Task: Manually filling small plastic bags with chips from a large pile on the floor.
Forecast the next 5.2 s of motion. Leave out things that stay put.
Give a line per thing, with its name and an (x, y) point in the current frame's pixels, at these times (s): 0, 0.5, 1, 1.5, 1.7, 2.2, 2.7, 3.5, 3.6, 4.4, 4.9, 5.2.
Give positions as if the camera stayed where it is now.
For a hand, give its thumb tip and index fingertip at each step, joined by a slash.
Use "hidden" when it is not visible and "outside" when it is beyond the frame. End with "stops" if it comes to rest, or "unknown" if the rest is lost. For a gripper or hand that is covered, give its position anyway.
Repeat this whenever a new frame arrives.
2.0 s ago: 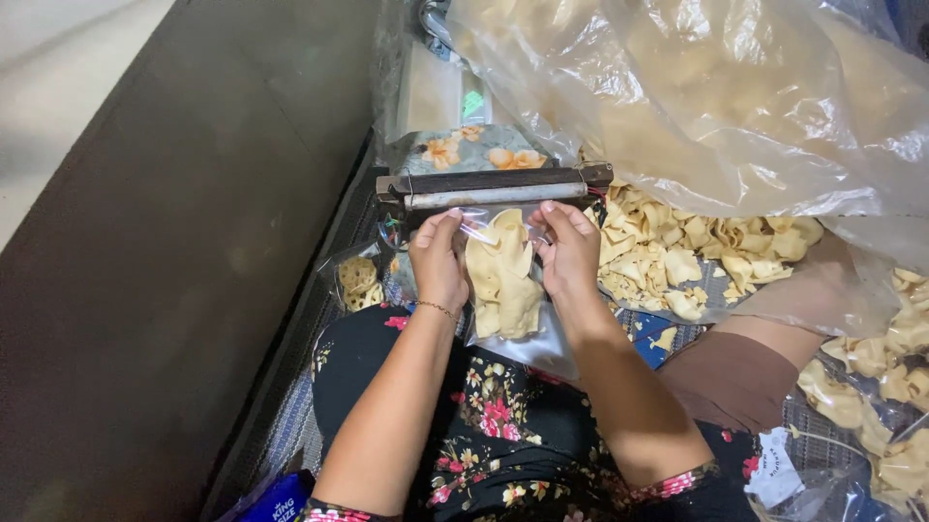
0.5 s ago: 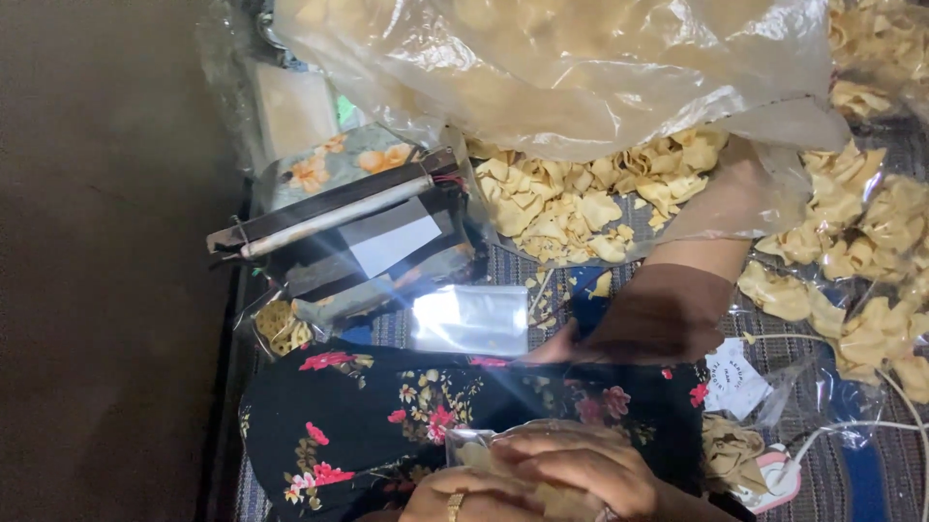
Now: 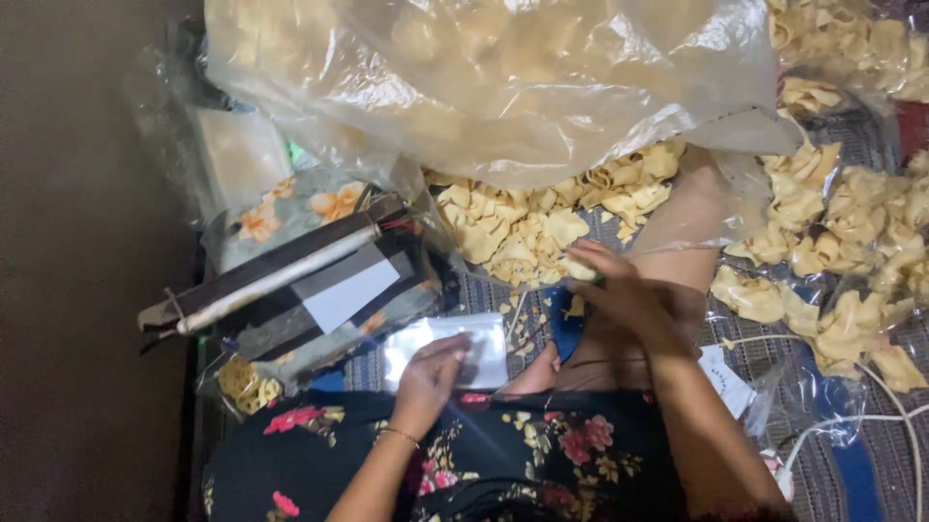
small clear plastic bag: (447, 351) (447, 351) (447, 351) (451, 369) (473, 354) (514, 334) (510, 356) (495, 377) (495, 378) (485, 353) (468, 354) (502, 343)
handful of yellow chips: hidden hidden hidden (613, 183) (609, 202) (562, 318) (537, 339) (504, 370) (500, 370) (481, 354) (464, 351) (489, 343)
handful of yellow chips: hidden hidden hidden hidden hidden hidden hidden hidden hidden hidden (562, 217) (552, 258)
left hand: (458, 360)/(465, 357) (430, 368)/(405, 337) (411, 364)/(413, 344) (457, 362)/(443, 321) (465, 337)/(484, 307) (500, 312)/(510, 315) (493, 362)/(503, 313) (488, 384)/(492, 332) (484, 387)/(490, 339) (464, 381)/(469, 329) (455, 383)/(455, 330) (482, 366)/(486, 319)
right hand: (587, 295)/(580, 248) (575, 193)/(592, 203) (572, 190)/(587, 197) (598, 189)/(612, 175) (603, 210)/(596, 196) (582, 358)/(554, 314) (539, 380)/(517, 324) (516, 396)/(491, 358) (509, 400)/(491, 366) (538, 248)/(545, 222) (553, 229)/(570, 203) (559, 257)/(565, 209)

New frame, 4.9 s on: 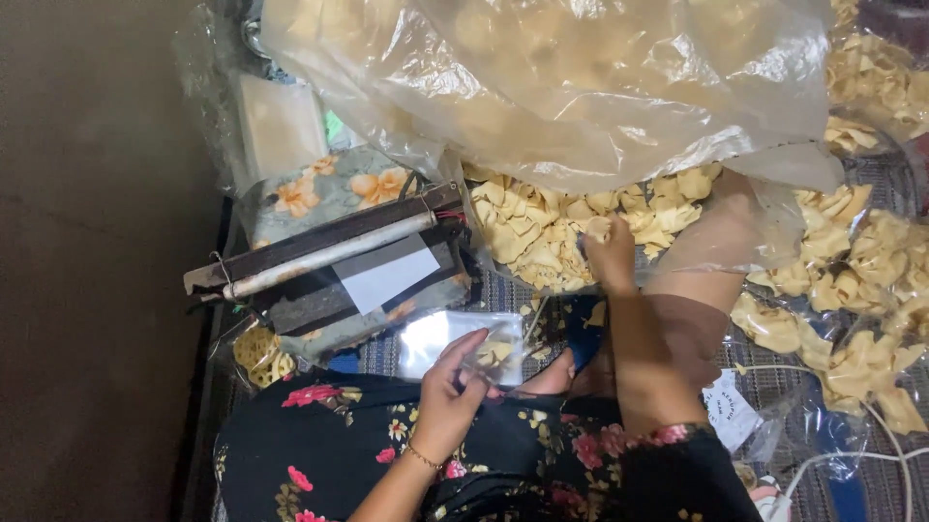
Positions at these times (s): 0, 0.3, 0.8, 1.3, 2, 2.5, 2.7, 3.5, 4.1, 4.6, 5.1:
small clear plastic bag: (493, 358) (531, 353) (534, 388) (509, 434) (537, 492) (539, 499) (529, 519) (485, 457) (482, 425) (460, 424) (471, 421)
handful of yellow chips: (493, 355) (522, 351) hidden hidden hidden hidden hidden hidden hidden hidden hidden
handful of yellow chips: (598, 231) (596, 273) (541, 390) (515, 442) hidden hidden hidden hidden hidden hidden hidden
left hand: (480, 386)/(487, 333) (512, 373)/(521, 326) (518, 397)/(526, 341) (516, 402)/(528, 330) outside/(541, 451) outside/(533, 439) outside/(538, 456) (490, 450)/(475, 389) (475, 434)/(483, 388) (448, 417)/(456, 373) (455, 409)/(453, 359)
right hand: (588, 241)/(608, 217) (605, 274)/(616, 226) (538, 392)/(521, 368) (537, 417)/(519, 397) (548, 434)/(554, 416) (563, 452)/(555, 441) (563, 486)/(542, 477) (578, 242)/(584, 224) (560, 260)/(559, 212) (587, 264)/(562, 229) (585, 240)/(586, 225)

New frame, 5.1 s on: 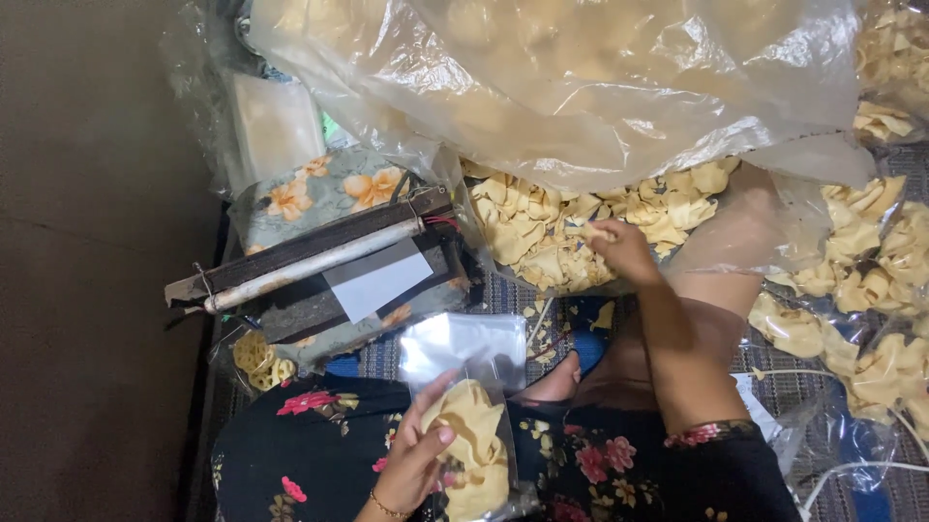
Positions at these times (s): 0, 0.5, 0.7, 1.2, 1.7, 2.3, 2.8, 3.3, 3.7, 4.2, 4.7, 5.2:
small clear plastic bag: (473, 442) (490, 400) (476, 424) (458, 488) (447, 476) (436, 486) (438, 497) (437, 516) (434, 512) (421, 478) (410, 500) (390, 380)
handful of yellow chips: (592, 232) (537, 342) (494, 427) (466, 425) hidden hidden hidden hidden hidden hidden hidden hidden
left hand: (456, 431)/(454, 376) (499, 438)/(466, 362) (492, 454)/(455, 373) (460, 456)/(460, 374) (478, 492)/(446, 392) outside/(443, 396) (460, 504)/(452, 405) (399, 510)/(439, 417) (391, 476)/(394, 456) (359, 454)/(369, 455) (350, 489)/(351, 465) (318, 364)/(329, 365)
right hand: (591, 243)/(593, 227) (530, 355)/(522, 354) (521, 440)/(486, 414) (512, 461)/(494, 449) (503, 501)/(464, 480) (485, 518)/(460, 464) (473, 481)/(457, 460) (481, 489)/(474, 457) (493, 459)/(497, 455) (488, 419)/(490, 426) (480, 478)/(485, 468) (419, 311)/(413, 304)

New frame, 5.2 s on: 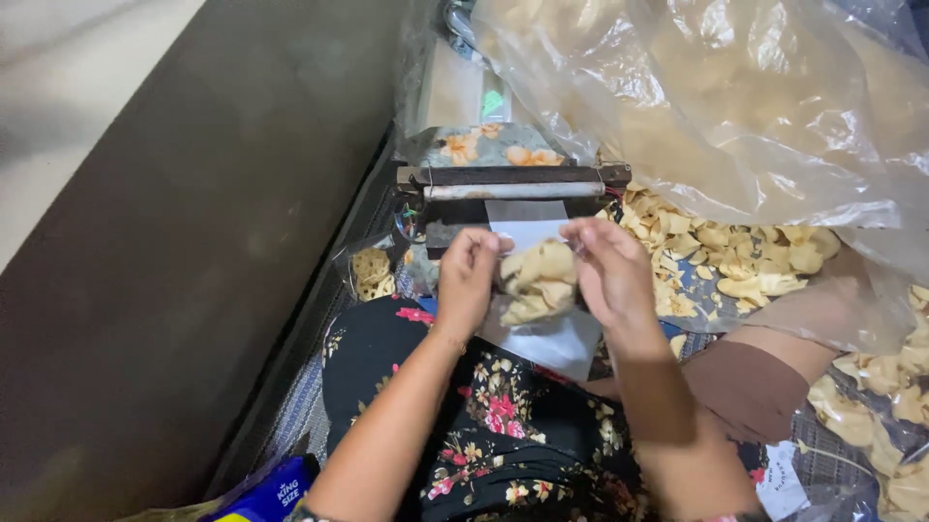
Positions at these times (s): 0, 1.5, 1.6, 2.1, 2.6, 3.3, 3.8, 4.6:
small clear plastic bag: (539, 278) (597, 353) (610, 355) (720, 424) hidden hidden hidden hidden
left hand: (492, 245)/(497, 249) (535, 315)/(539, 314) (532, 312)/(540, 306) (815, 471)/(800, 490) (563, 333)/(555, 308) (514, 316)/(510, 293) (535, 345)/(550, 290) (539, 339)/(563, 324)
right hand: (581, 234)/(577, 228) (702, 353)/(684, 345) (718, 382)/(707, 348) (705, 460)/(679, 422) (708, 299)/(703, 263) (630, 238)/(632, 229) (622, 228)/(655, 205) (644, 226)/(675, 205)

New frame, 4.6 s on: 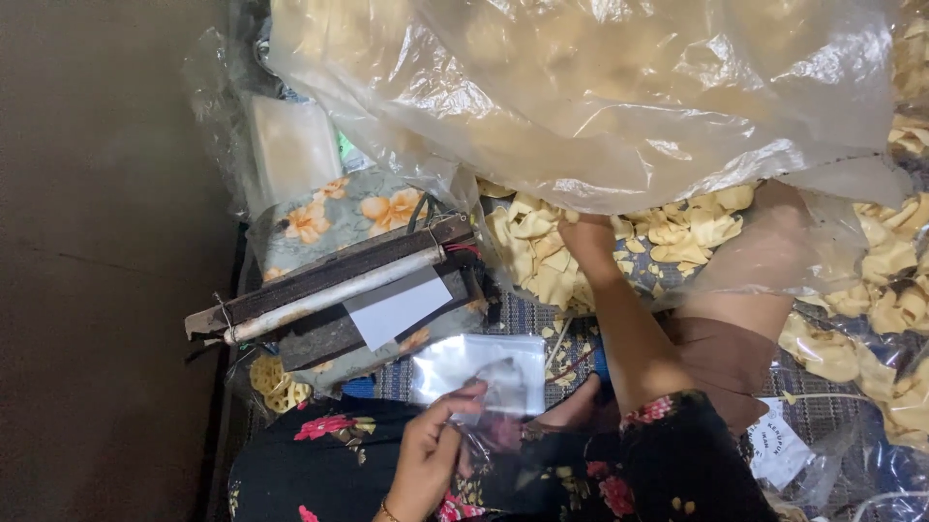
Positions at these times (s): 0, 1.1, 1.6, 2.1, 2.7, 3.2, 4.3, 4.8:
small clear plastic bag: (486, 413) (572, 414) (554, 427) (546, 448) (512, 449) (489, 463) (388, 498) (417, 463)
handful of yellow chips: hidden (628, 309) (587, 371) (588, 375) (534, 409) (517, 485) (398, 483) (422, 451)
left hand: (462, 435)/(482, 407) (571, 389)/(587, 380) (545, 415)/(558, 369) (525, 426)/(545, 382) (500, 439)/(509, 382) (459, 420)/(484, 407) (372, 508)/(366, 449) (393, 479)/(397, 430)
right hand: (554, 227)/(579, 190) (631, 296)/(640, 252) (573, 398)/(595, 331) (575, 377)/(586, 330) (558, 461)/(544, 380) outside/(513, 468) (473, 353)/(455, 345) (553, 306)/(556, 295)

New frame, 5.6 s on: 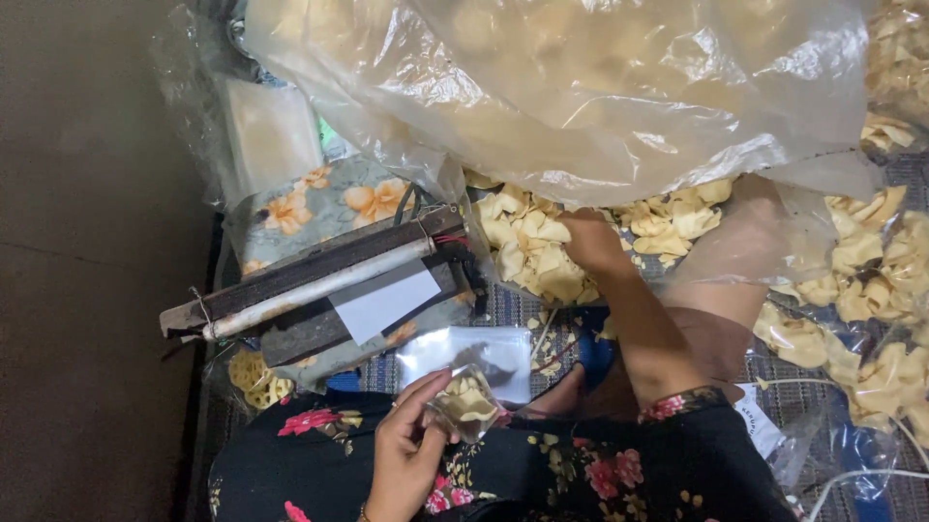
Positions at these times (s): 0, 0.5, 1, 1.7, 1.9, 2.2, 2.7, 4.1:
small clear plastic bag: (466, 405) (524, 389) (545, 401) (506, 507) outside outside outside outside
handful of yellow chips: (466, 403) (521, 390) hidden hidden hidden hidden hidden hidden
handful of yellow chips: (552, 232) (625, 263) (586, 395) (536, 459) (521, 497) hidden hidden hidden
left hand: (440, 430)/(450, 381) (502, 406)/(516, 358) (526, 420)/(533, 359) outside/(487, 394) outside/(512, 465) (503, 515)/(506, 465) (487, 516)/(498, 448) (385, 520)/(395, 498)
right hand: (577, 246)/(560, 220) (618, 266)/(629, 243) (567, 425)/(570, 365) (555, 485)/(549, 448) (551, 497)/(532, 480) (520, 498)/(513, 493) (532, 459)/(519, 420) outside/(516, 507)

